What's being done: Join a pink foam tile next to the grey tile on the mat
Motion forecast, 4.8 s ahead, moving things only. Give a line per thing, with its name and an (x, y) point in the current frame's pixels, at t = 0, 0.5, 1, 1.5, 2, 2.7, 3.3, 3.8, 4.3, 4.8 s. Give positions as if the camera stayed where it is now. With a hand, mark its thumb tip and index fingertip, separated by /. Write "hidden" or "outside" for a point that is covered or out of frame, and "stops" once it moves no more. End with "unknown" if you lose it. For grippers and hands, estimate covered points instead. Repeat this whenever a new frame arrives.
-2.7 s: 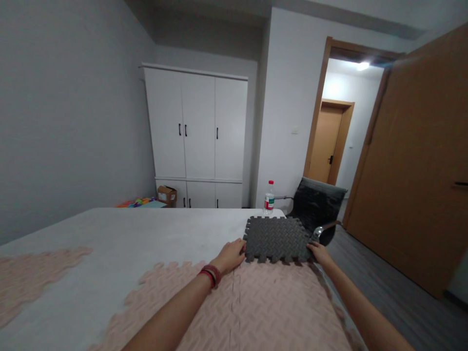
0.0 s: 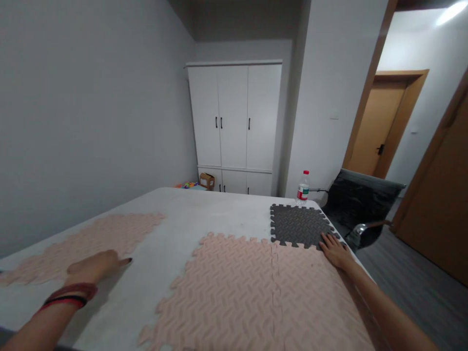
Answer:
pink foam tile: (91, 244) (96, 233) (99, 222) (256, 214) (245, 220) stops
right hand: (322, 244)/(323, 235) (322, 245)/(323, 235) (322, 244)/(323, 236) (287, 212)/(280, 216) (263, 225)/(265, 217) (264, 227)/(265, 222) (256, 221)/(256, 221) (232, 229)/(236, 221) (317, 232)/(318, 224) (322, 236)/(325, 227)

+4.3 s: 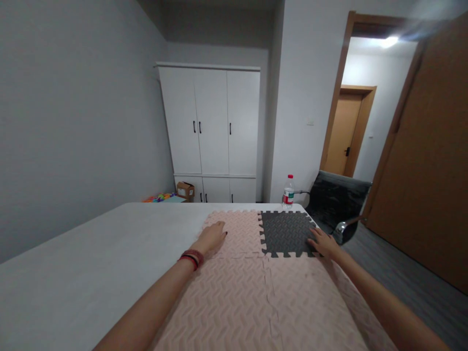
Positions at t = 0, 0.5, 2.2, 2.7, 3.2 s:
left hand: (227, 234)/(226, 225) (265, 231)/(264, 222) (240, 248)/(238, 231) (221, 254)/(215, 239) (223, 257)/(213, 245)

